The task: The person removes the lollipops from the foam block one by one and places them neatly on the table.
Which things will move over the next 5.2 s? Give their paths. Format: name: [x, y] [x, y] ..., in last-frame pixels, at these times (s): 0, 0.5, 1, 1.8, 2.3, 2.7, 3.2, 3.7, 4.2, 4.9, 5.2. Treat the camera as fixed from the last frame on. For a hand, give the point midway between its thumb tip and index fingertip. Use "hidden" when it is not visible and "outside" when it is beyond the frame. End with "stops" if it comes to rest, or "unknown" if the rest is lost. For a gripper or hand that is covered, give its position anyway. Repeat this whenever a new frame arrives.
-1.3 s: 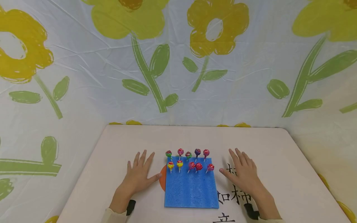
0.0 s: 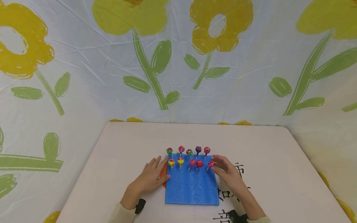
pink lollipop: [211, 165] [211, 165] [211, 163] [226, 148] [229, 144] [225, 147] stops
right hand: [218, 162] [217, 164] [218, 163] [234, 147] [235, 142] [233, 144] [231, 145] [232, 145] [235, 140] [229, 149] [220, 153]

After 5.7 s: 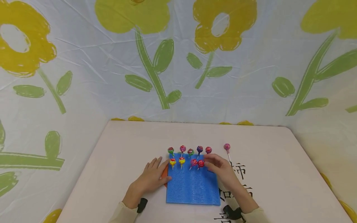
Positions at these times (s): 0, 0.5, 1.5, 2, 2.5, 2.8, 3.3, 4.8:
red lollipop: [201, 164] [201, 164] [201, 163] [204, 160] [215, 153] [226, 147] [238, 143] [233, 147]
right hand: [210, 160] [207, 163] [207, 162] [210, 159] [222, 153] [233, 147] [245, 141] [239, 145]

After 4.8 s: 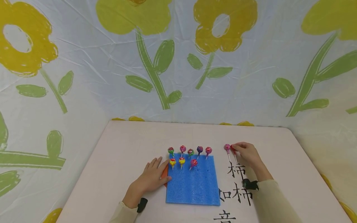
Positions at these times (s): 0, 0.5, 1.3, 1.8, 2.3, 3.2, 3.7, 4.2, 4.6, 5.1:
pink and purple lollipop: [194, 164] [194, 164] [194, 164] [194, 164] [194, 163] [194, 163] [197, 160] [210, 154] [231, 143] [240, 142]
right hand: [240, 146] [243, 143] [223, 149] [206, 157] [202, 160] [200, 162] [204, 159] [217, 152] [238, 142] [248, 139]

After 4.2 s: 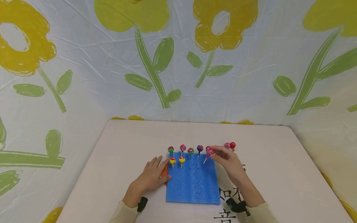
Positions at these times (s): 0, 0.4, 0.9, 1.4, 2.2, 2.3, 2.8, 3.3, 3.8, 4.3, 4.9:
pink and purple lollipop: [210, 153] [231, 142] [240, 141] [239, 143] stops
right hand: [217, 152] [238, 141] [248, 138] [246, 141] [244, 143] [244, 143] [248, 139] [231, 142] [208, 150] [195, 155] [188, 159]

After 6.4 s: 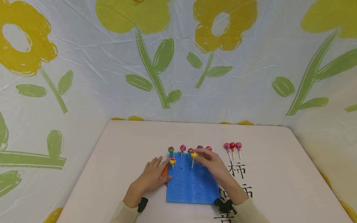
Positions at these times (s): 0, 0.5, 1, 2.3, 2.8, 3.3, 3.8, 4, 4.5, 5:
yellow lollipop: [194, 155] [221, 147] [244, 138] [244, 146] stops
right hand: [201, 154] [228, 146] [252, 136] [251, 144] [253, 144] [251, 137] [229, 136] [220, 138] [193, 149] [183, 154]

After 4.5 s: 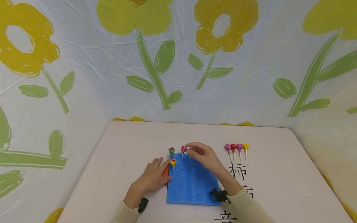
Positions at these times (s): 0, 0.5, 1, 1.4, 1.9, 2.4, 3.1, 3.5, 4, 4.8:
yellow lollipop: [173, 162] [173, 162] [173, 162] [173, 162] [174, 160] [189, 155] [234, 143] [252, 141] [253, 148] [251, 148]
right hand: [193, 150] [183, 155] [180, 161] [179, 162] [180, 160] [195, 154] [240, 142] [258, 139] [259, 145] [259, 146]

